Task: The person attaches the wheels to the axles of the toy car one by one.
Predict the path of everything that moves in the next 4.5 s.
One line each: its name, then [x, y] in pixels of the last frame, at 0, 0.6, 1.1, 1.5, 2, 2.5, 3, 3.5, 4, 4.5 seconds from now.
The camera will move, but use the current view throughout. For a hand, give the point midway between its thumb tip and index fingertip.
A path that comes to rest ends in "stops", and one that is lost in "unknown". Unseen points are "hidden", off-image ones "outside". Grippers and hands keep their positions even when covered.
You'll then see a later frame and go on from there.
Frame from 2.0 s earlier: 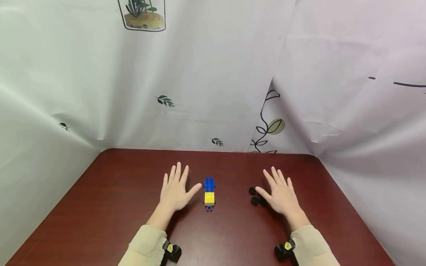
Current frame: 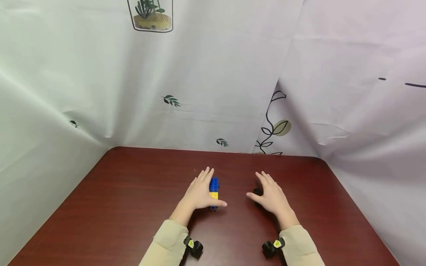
blue and yellow toy car: [214, 193] [215, 191] [214, 190] [216, 189] [220, 189] [221, 188] [221, 188] stops
black toy wheel: [257, 192] [257, 192] [257, 191] [257, 190] [256, 186] [254, 182] [252, 181] [248, 180] [243, 182] [238, 184]
right hand: [250, 185] [252, 190] [253, 193] [253, 191] [251, 186] [250, 183] [248, 182] [246, 181] [241, 184] [236, 186]

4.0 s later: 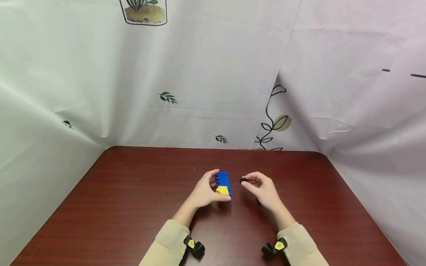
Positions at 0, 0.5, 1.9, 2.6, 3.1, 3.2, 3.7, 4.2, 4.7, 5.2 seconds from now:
black toy wheel: [243, 180] [238, 182] [230, 186] [234, 188] stops
right hand: [241, 182] [236, 185] [228, 188] stops

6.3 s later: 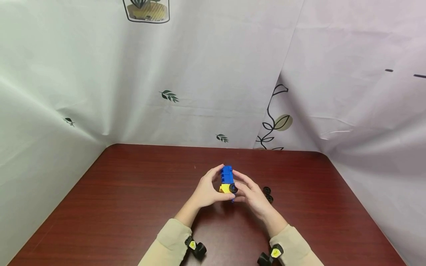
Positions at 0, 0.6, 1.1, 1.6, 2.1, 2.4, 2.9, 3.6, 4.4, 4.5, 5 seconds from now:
black toy wheel: hidden hidden [261, 200] [261, 200] [261, 200] [261, 200] [261, 200] [260, 197] [258, 185] [257, 184] [252, 178]
right hand: [231, 178] [235, 179] [243, 179] [251, 183] [254, 192] [255, 196] [256, 202] [256, 200] [254, 187] [253, 186] [247, 180]

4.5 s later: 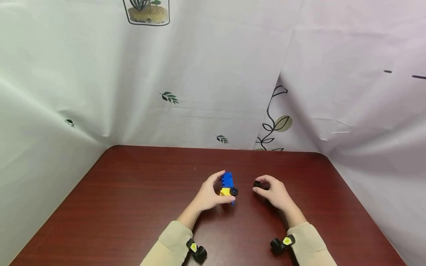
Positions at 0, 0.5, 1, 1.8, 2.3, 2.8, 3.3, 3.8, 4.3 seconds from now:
blue and yellow toy car: [228, 188] [228, 189] [229, 189] [231, 190] [232, 190] [234, 193] stops
black toy wheel: [234, 191] [234, 193] [235, 194] [237, 196] [238, 196] [240, 200] [243, 202] stops
black toy wheel: [257, 185] [252, 179] [251, 179] [246, 179] [243, 179] stops
left hand: [227, 185] [228, 187] [229, 188] [231, 190] [232, 189] [234, 192] stops
right hand: [253, 187] [247, 181] [247, 181] [244, 185] [239, 182] [237, 181] [236, 183] [238, 177] [237, 176]

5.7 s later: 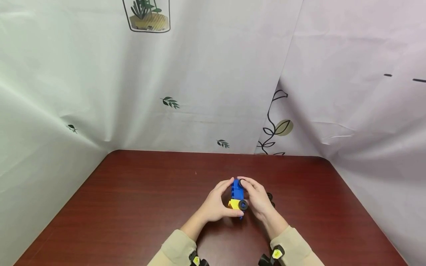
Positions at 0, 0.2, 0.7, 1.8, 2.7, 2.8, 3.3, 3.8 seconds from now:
blue and yellow toy car: [238, 198] [238, 198] [238, 198] [236, 187] [229, 188] [229, 187] stops
black toy wheel: [242, 183] [242, 183] [242, 184] hidden [233, 193] [233, 193] hidden hidden
left hand: [236, 197] [236, 197] [237, 196] [232, 189] [223, 184] stops
right hand: [237, 181] [238, 180] [240, 179] [241, 179] [229, 191] [229, 190] [228, 191] [227, 194]

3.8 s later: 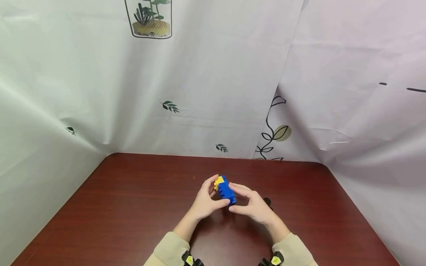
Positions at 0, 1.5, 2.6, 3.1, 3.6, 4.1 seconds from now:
blue and yellow toy car: [225, 190] [227, 193] [231, 197] stops
black toy wheel: [267, 201] [267, 201] [267, 199] [265, 194] [255, 184] [250, 183]
left hand: [220, 189] [224, 193] [227, 196] stops
right hand: [226, 198] [261, 193] [262, 201] [261, 195] [250, 186] [245, 185]

